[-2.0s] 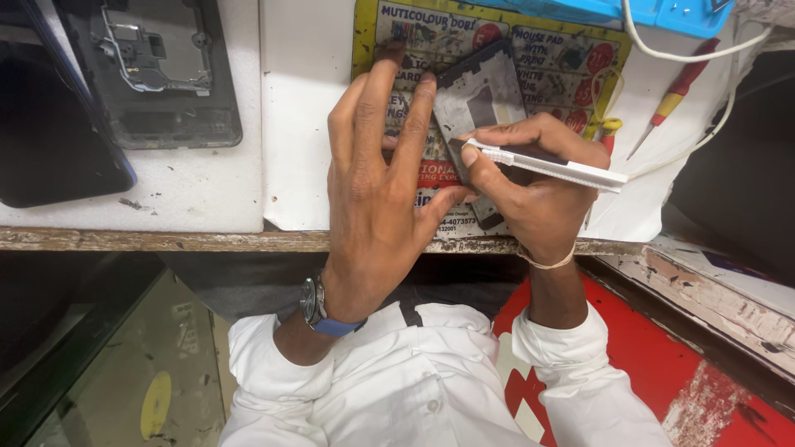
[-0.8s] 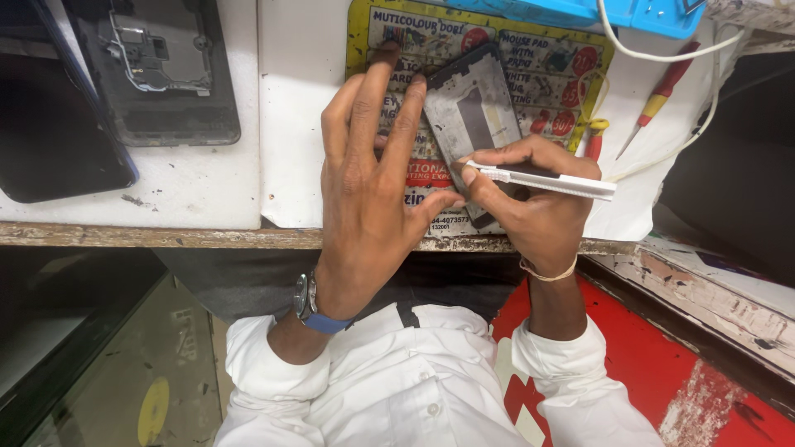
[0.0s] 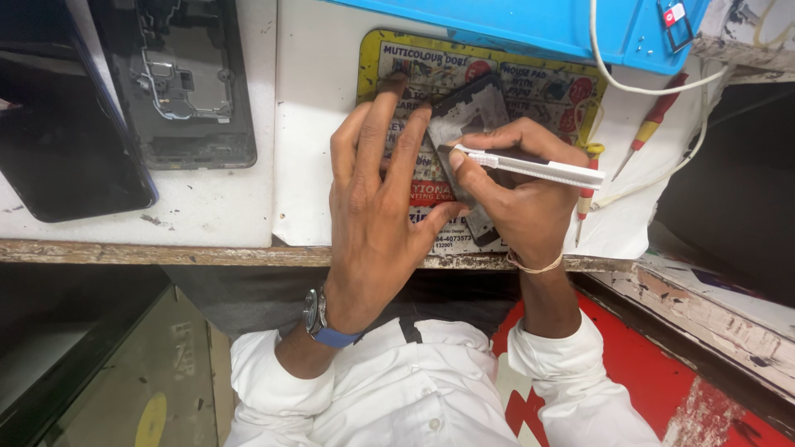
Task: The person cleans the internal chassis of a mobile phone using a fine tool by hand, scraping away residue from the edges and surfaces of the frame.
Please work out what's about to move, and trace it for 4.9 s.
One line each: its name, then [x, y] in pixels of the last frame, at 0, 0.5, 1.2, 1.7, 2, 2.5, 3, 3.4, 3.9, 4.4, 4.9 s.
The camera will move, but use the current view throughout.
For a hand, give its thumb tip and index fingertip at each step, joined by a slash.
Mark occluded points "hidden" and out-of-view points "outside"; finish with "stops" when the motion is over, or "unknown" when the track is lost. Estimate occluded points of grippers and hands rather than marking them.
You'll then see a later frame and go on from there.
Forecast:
gray phone chassis: [486, 155] [485, 155] [488, 154] [487, 156] [485, 158] [487, 153] [486, 153] [488, 155] [504, 161] [507, 170] [507, 171]
white craft knife: [525, 165] [526, 162] [531, 166] [531, 169] [523, 158] [532, 145] [530, 139] [524, 144] [528, 130] [600, 176] [581, 170]
left hand: [460, 211]/[427, 117] [460, 211]/[424, 116] [461, 209]/[425, 115] [461, 210]/[426, 116] [461, 207]/[420, 114] [451, 194]/[433, 141] [449, 192]/[436, 138] [449, 194]/[436, 141] [460, 198]/[446, 136] [486, 220]/[447, 144] [493, 248]/[439, 121]
right hand: [459, 151]/[473, 141] [459, 150]/[474, 142] [461, 152]/[474, 142] [460, 151]/[473, 144] [454, 145]/[468, 135] [460, 128]/[477, 130] [456, 123]/[473, 128] [454, 132]/[470, 126] [458, 115]/[470, 106] [538, 150]/[547, 144] [520, 153]/[526, 139]

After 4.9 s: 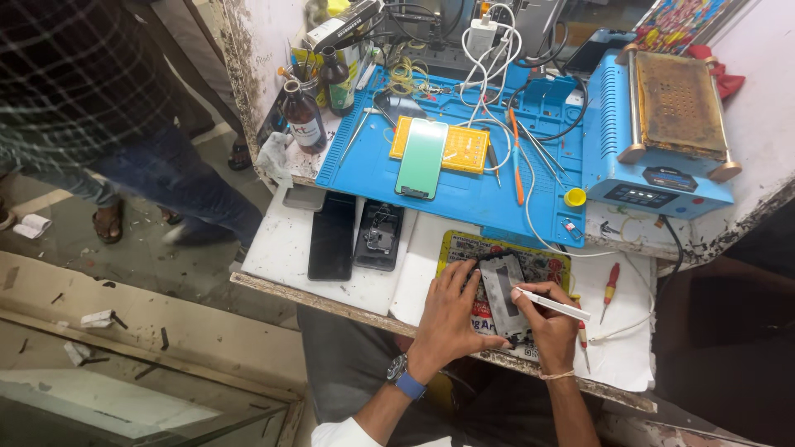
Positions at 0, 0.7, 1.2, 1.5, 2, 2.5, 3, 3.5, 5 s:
white craft knife: [553, 304] [552, 300] [546, 326] stops
left hand: [507, 348]/[472, 271] [508, 345]/[480, 263] [509, 359]/[490, 286] [501, 344]/[492, 277] [500, 346]/[497, 293] [502, 342]/[498, 290] [501, 343]/[496, 290] [498, 345]/[499, 290] [500, 339]/[495, 283]
right hand: [516, 292]/[519, 287] [513, 290]/[516, 284] [511, 321]/[515, 314] [508, 318]/[513, 312] [506, 320]/[513, 317] [506, 325]/[511, 324] [506, 324]/[513, 322] [507, 327]/[513, 324] [508, 321]/[513, 316]

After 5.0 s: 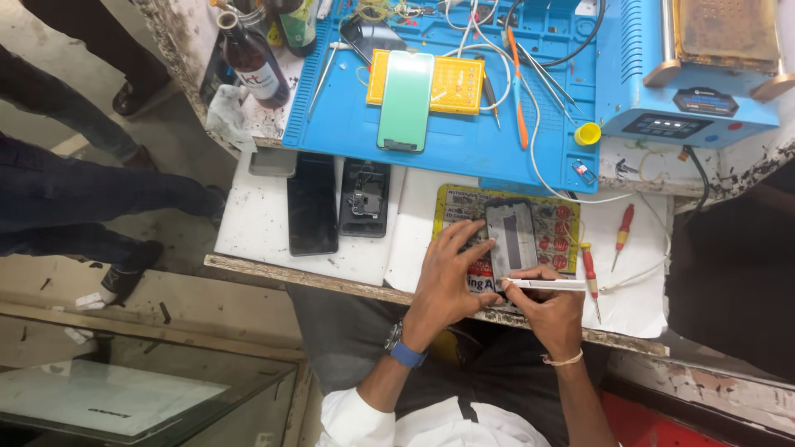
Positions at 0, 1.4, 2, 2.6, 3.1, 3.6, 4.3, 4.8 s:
white craft knife: [544, 284] [556, 272] [597, 280] [580, 279] [544, 277] [512, 272] [513, 268] [509, 261]
left hand: [498, 302]/[492, 241] [493, 292]/[495, 248] [521, 299]/[494, 234] [485, 291]/[489, 237] [472, 294]/[467, 231] [469, 288]/[465, 226] stops
right hand: [506, 281]/[511, 274] [513, 274]/[515, 266] [558, 262]/[563, 252] [545, 272]/[549, 257] [505, 270]/[507, 257] [477, 263]/[478, 253] [474, 257]/[477, 249] [471, 252]/[474, 245]

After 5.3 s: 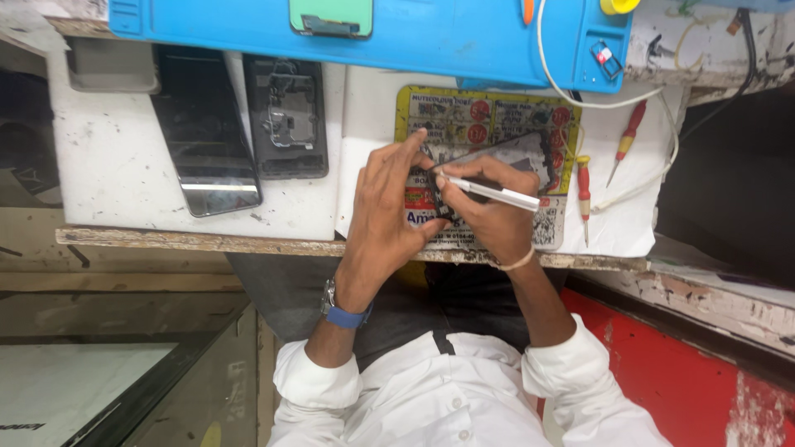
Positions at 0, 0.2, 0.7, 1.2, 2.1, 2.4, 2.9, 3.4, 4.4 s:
left hand: [444, 225]/[422, 130] [445, 226]/[421, 130] [443, 219]/[428, 138] [441, 212]/[426, 143] [446, 219]/[430, 133] [449, 220]/[436, 134] [447, 219]/[439, 140] stops
right hand: [442, 178]/[447, 166] [444, 172]/[450, 162] [453, 180]/[458, 173] [451, 188]/[458, 178] [447, 194]/[450, 185] [447, 188]/[453, 179] [448, 188]/[453, 179] [448, 194]/[453, 185] [450, 188]/[454, 177]

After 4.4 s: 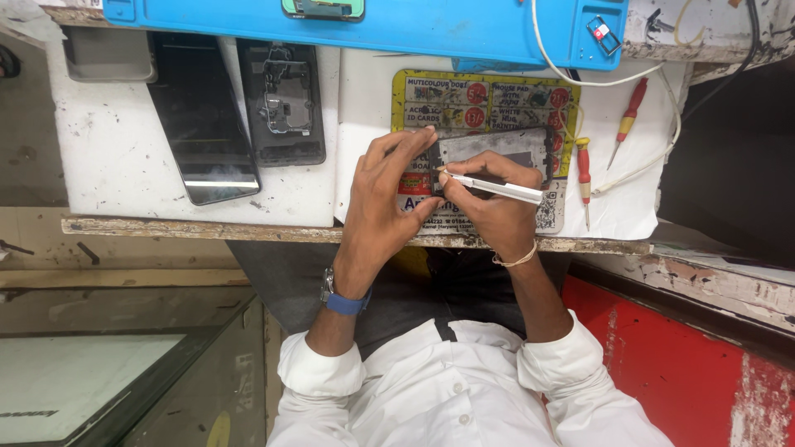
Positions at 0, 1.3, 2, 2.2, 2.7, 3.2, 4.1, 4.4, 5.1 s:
white craft knife: [494, 187] [494, 194] [649, 205] [541, 234] [492, 240] [530, 230] [561, 176] [540, 184] [488, 169]
left hand: [442, 207]/[433, 130] [429, 180]/[439, 152] [451, 213]/[451, 133] [458, 214]/[455, 125] [458, 218]/[433, 112] [451, 216]/[439, 116] [437, 190]/[436, 159] [438, 185]/[431, 148] [434, 185]/[435, 137]
right hand: [445, 176]/[449, 165] [444, 194]/[448, 184] [616, 172]/[630, 159] [507, 215]/[516, 198] [467, 216]/[479, 201] [500, 205]/[509, 189] [513, 162]/[518, 150] [485, 179]/[488, 167] [437, 168]/[445, 160]

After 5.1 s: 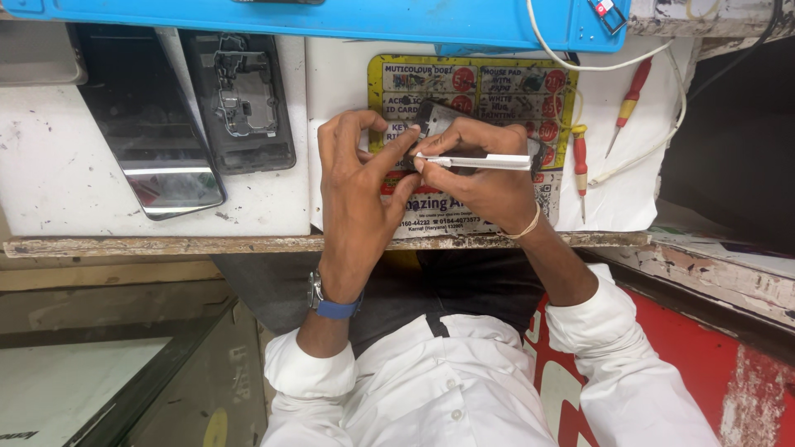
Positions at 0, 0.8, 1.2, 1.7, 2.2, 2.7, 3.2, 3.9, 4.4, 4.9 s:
white craft knife: [476, 161] [476, 165] [494, 162] [505, 164] [474, 159] [473, 155] [494, 154] [578, 195] [521, 169] [496, 159]
left hand: [419, 180]/[416, 129] [418, 180]/[415, 132] [428, 180]/[409, 136] [427, 179]/[410, 135] [412, 179]/[415, 136] [413, 176]/[411, 136] [413, 184]/[403, 140] [407, 166]/[423, 128] [450, 191]/[405, 135] [443, 191]/[410, 138]
right hand: [421, 161]/[429, 152] [419, 167]/[426, 156] [435, 164]/[444, 154] [447, 163]/[457, 155] [420, 160]/[428, 150] [418, 162]/[426, 150] [437, 157]/[446, 150] [522, 178]/[534, 162] [458, 169]/[463, 153] [440, 163]/[445, 150]

